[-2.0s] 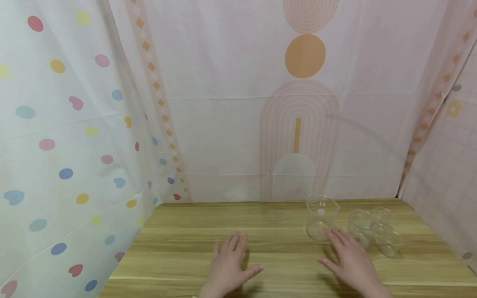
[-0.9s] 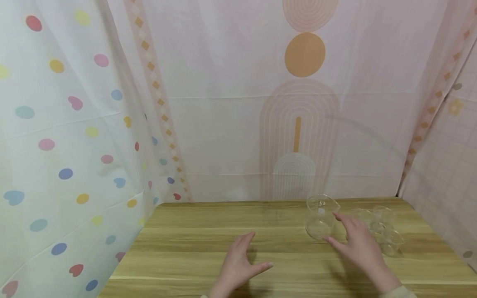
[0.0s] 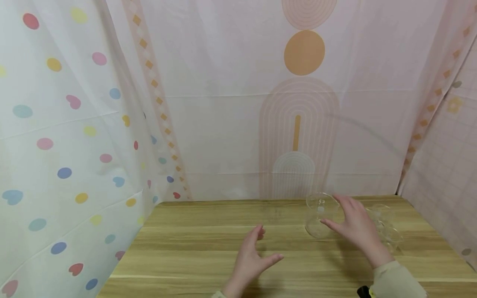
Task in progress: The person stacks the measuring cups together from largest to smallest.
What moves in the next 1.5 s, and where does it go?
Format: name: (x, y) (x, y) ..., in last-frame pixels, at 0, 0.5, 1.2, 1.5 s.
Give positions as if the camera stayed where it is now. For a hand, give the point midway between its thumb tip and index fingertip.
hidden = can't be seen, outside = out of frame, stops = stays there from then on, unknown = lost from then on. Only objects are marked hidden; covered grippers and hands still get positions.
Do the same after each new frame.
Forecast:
left hand: (261, 238) (266, 238) (273, 240) (274, 240)
right hand: (316, 206) (312, 202) (306, 202) (307, 203)

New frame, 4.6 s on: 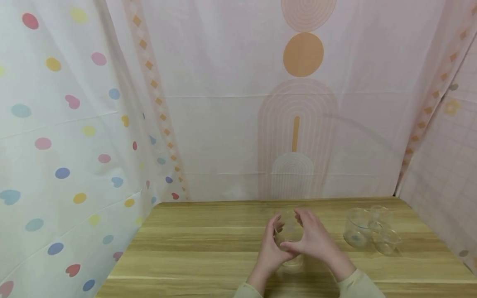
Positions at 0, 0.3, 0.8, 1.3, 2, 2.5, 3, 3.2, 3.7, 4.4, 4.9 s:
right hand: (276, 225) (273, 228) (271, 232) (269, 233) (270, 232) (277, 232) (288, 234) (292, 233) (300, 232) (311, 229) (321, 223)

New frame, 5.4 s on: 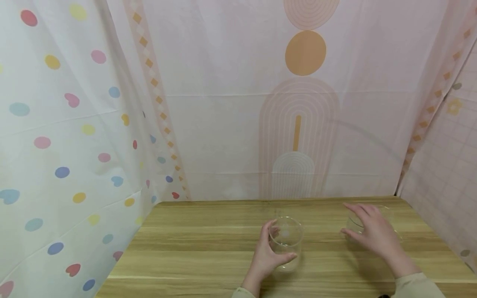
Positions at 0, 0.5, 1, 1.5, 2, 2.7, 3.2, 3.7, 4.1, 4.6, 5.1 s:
medium clear glass measuring cup: (360, 227) (360, 227) (360, 227) (360, 227) (359, 227) (357, 228) (353, 228) (348, 228) (345, 229) (338, 230) (333, 228)
right hand: (331, 217) (336, 215) (338, 214) (340, 213) (343, 214) (341, 216) (339, 216) (336, 218) (333, 219) (327, 218) (321, 216)

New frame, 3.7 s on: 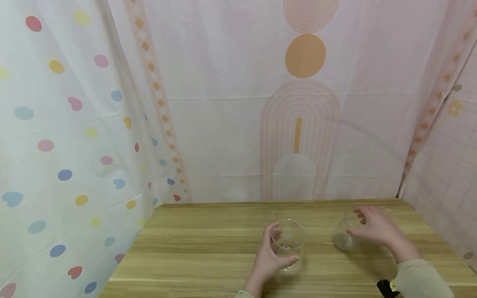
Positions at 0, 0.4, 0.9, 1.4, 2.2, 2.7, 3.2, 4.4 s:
medium clear glass measuring cup: (350, 230) (347, 231) (340, 231) (334, 230) (329, 220) (326, 214) (324, 210) (304, 207)
right hand: (338, 220) (335, 221) (328, 220) (323, 218) (317, 210) (316, 204) (313, 200) (294, 200)

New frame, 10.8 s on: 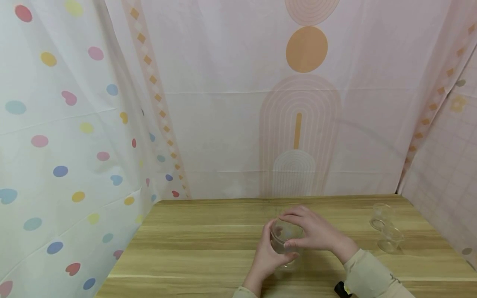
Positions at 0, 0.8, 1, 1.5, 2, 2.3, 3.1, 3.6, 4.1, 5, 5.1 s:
right hand: (270, 230) (270, 230) (270, 229) (271, 228) (275, 228) (278, 227) (290, 220) (299, 218) (311, 218) (336, 216) (338, 215)

